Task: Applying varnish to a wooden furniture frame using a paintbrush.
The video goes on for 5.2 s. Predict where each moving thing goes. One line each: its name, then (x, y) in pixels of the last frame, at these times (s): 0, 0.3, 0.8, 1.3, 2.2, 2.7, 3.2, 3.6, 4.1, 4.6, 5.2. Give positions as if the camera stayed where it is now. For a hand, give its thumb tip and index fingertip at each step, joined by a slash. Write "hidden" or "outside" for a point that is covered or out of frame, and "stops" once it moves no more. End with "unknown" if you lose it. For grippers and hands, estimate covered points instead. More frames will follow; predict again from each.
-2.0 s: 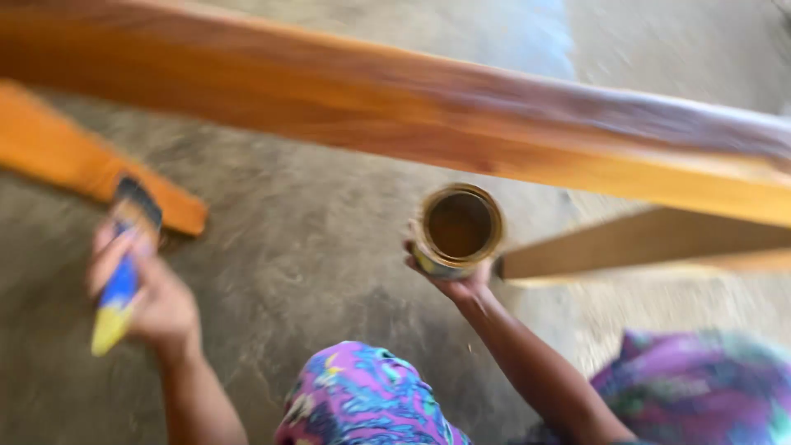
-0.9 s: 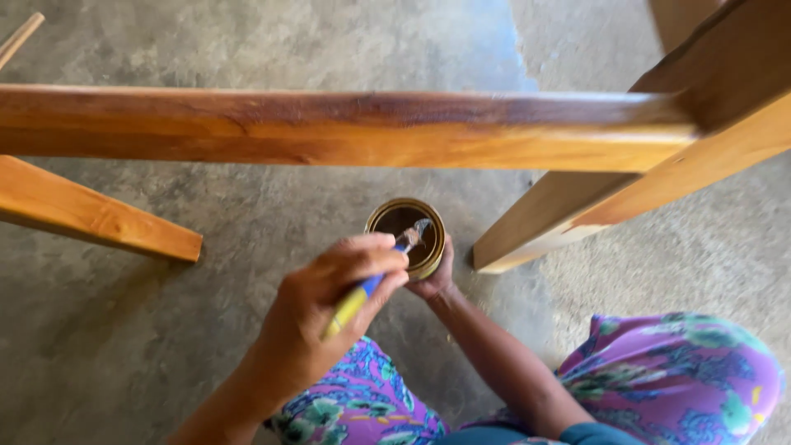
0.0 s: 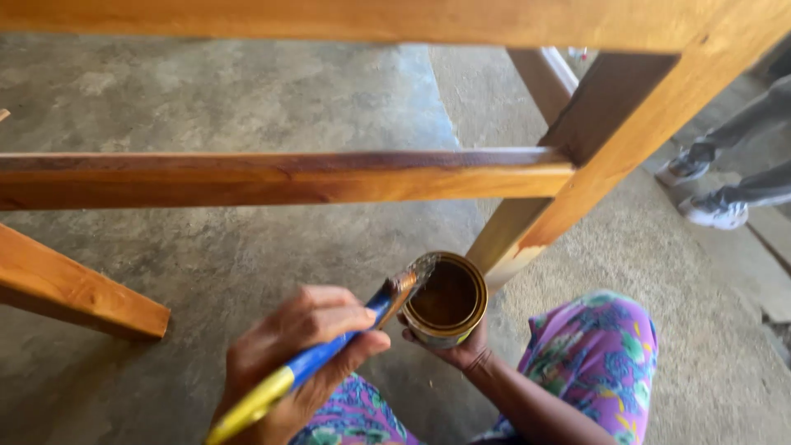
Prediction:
blue and yellow paintbrush: (365, 319) (433, 294) (528, 294) (533, 299) (539, 316) (545, 321) (527, 330) (519, 336) (489, 337) (425, 303) (424, 210)
green and yellow varnish can: (442, 299) (475, 327) (498, 329) (500, 339) (503, 341) (509, 332) (504, 318) (504, 316) (503, 311) (521, 303) (518, 315)
left hand: (387, 337)/(367, 314) (471, 301)/(450, 291) (556, 301)/(532, 290) (554, 302)/(530, 294) (555, 319)/(540, 308) (577, 323)/(556, 318) (552, 333)/(539, 325) (537, 342)/(528, 334) (499, 331)/(492, 334) (401, 281)/(407, 289) (386, 192)/(399, 195)
right hand: (474, 284)/(423, 281) (466, 298)/(440, 291) (511, 300)/(480, 286) (497, 302)/(473, 286) (496, 307)/(483, 300) (499, 303)/(474, 293) (520, 304)/(490, 289) (526, 304)/(491, 289) (523, 301)/(485, 287) (531, 298)/(488, 283) (534, 302)/(481, 284)

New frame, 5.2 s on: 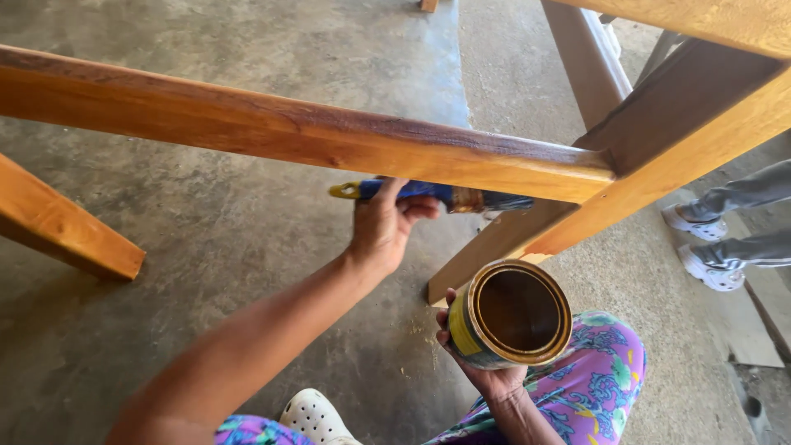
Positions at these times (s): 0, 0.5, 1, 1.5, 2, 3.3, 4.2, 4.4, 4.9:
blue and yellow paintbrush: (439, 195) (451, 223) (449, 225) (468, 208) (452, 212) (560, 102) (550, 101) (542, 93) (535, 82)
green and yellow varnish can: (509, 315) (547, 328) (591, 342) (640, 357) (640, 349) (665, 366) (660, 363) (665, 366) (669, 368)
left hand: (404, 171)/(415, 176) (424, 211)/(435, 219) (438, 206)/(443, 217) (436, 195)/(451, 202) (417, 199)/(431, 206) (522, 72)/(530, 91) (551, 61)/(548, 91) (530, 53)/(539, 75) (518, 46)/(528, 71)
right hand: (527, 305)/(477, 280) (553, 306)/(507, 277) (586, 318)/(541, 282) (623, 328)/(584, 289) (628, 323)/(590, 285) (641, 332)/(615, 302) (640, 330)/(611, 301) (638, 332)/(615, 305) (650, 334)/(619, 304)

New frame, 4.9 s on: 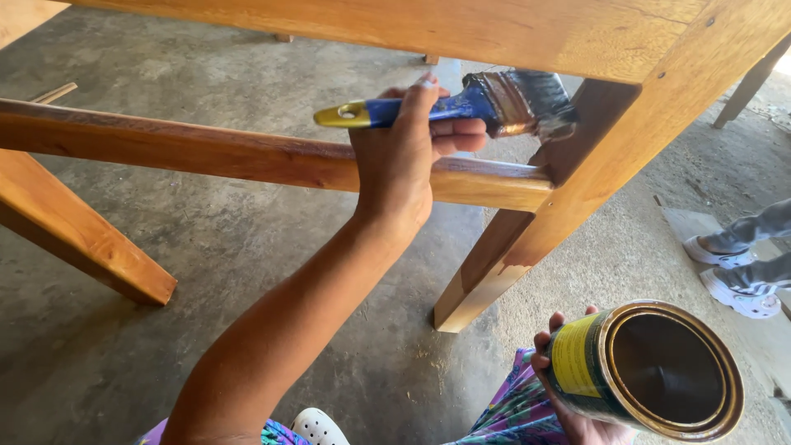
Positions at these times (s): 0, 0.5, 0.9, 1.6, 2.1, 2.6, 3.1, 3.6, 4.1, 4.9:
blue and yellow paintbrush: (457, 108) (473, 105) (460, 118) (488, 203) (435, 298) (412, 145) (478, 223) (431, 225) (385, 232) (387, 272)
green and yellow varnish can: (645, 370) (646, 364) (647, 363) (650, 367) (660, 360) (670, 341) (692, 317) (667, 297) (656, 264) (711, 277)
left hand: (437, 80)/(451, 99) (443, 81)/(459, 96) (446, 83)/(453, 105) (500, 175)/(481, 208) (444, 280)/(428, 292) (373, 144)/(387, 141) (400, 180)/(414, 169) (411, 211)/(415, 210) (377, 213)/(379, 224) (382, 255)/(383, 262)
right hand: (626, 336)/(593, 308) (628, 336)/(591, 306) (637, 343)/(593, 308) (629, 335)/(595, 304) (641, 337)/(605, 299) (670, 328)/(626, 295) (692, 309)/(651, 280) (719, 325)/(646, 270) (692, 262)/(659, 225) (739, 272)/(720, 258)

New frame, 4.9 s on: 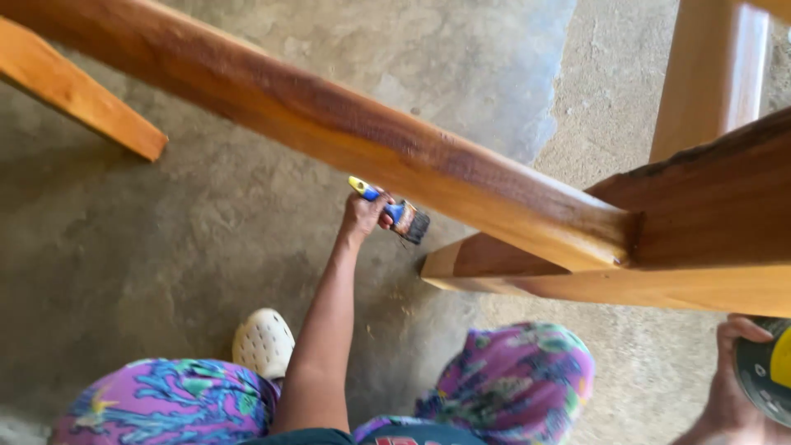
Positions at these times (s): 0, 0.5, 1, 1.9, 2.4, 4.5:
blue and yellow paintbrush: (392, 210) (377, 251) (378, 266) (370, 265) (364, 262) (393, 239)
green and yellow varnish can: (766, 368) (768, 367) outside (715, 444) hidden (721, 421)
left hand: (392, 189)/(392, 197) (376, 231)/(376, 242) (381, 249)/(375, 264) (373, 249)/(373, 259) (370, 246)/(372, 256) (359, 211)/(378, 227)
right hand: outside outside outside/(762, 378) (752, 422)/(730, 379) unknown

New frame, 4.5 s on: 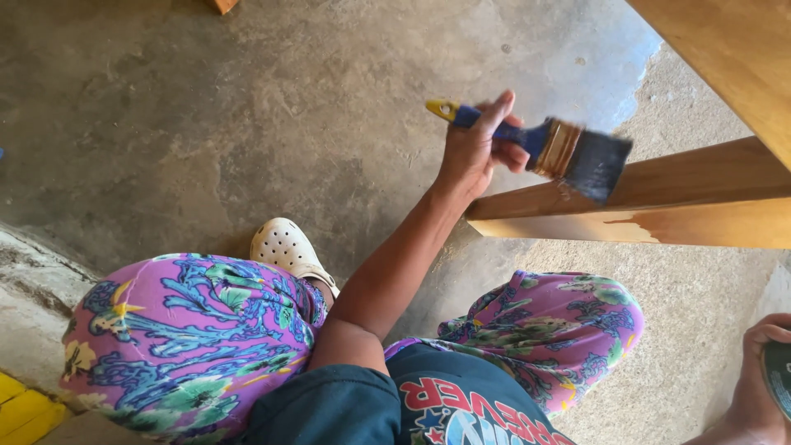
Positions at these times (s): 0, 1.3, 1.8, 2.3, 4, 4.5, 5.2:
blue and yellow paintbrush: (529, 141) (450, 177) (476, 144) (527, 114) (550, 6) outside outside
green and yellow varnish can: (779, 377) (782, 392) (715, 328) (678, 293) hidden hidden outside
left hand: (507, 100)/(514, 125) (455, 155)/(455, 171) (488, 116)/(485, 140) (521, 53)/(519, 86) outside/(573, 1) outside outside

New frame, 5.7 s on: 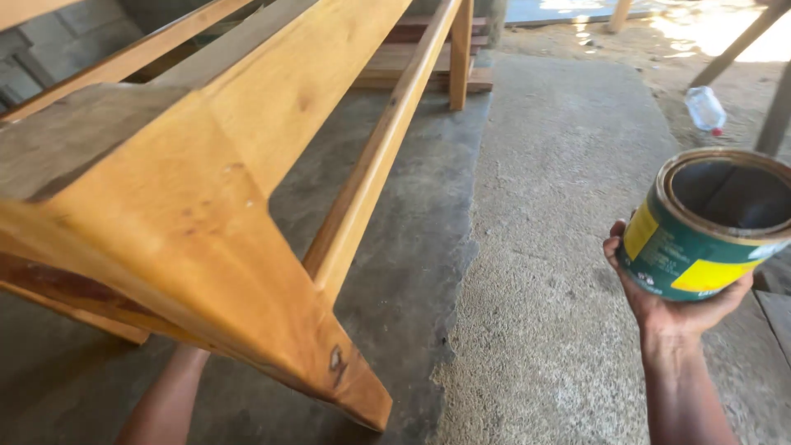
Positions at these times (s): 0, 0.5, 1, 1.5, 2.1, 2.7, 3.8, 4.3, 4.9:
blue and yellow paintbrush: (212, 324) outside outside outside outside (386, 423) (445, 406) (426, 434) (410, 430)
green and yellow varnish can: (704, 227) (639, 236) (583, 255) (591, 284) (579, 327) (470, 391) (463, 409) (453, 395) (452, 390)
left hand: (252, 294)/(245, 286) (96, 437)/outside outside outside outside (425, 403)/(389, 421) (458, 400)/(442, 391) (453, 420)/(431, 420) (435, 421)/(414, 407)
right hand: (753, 264)/(677, 215) (676, 241)/(602, 210) (612, 256)/(546, 242) (626, 298)/(546, 269) (610, 346)/(548, 305) (481, 363)/(439, 339) (437, 375)/(427, 346) (467, 371)/(439, 355) (475, 370)/(440, 351)

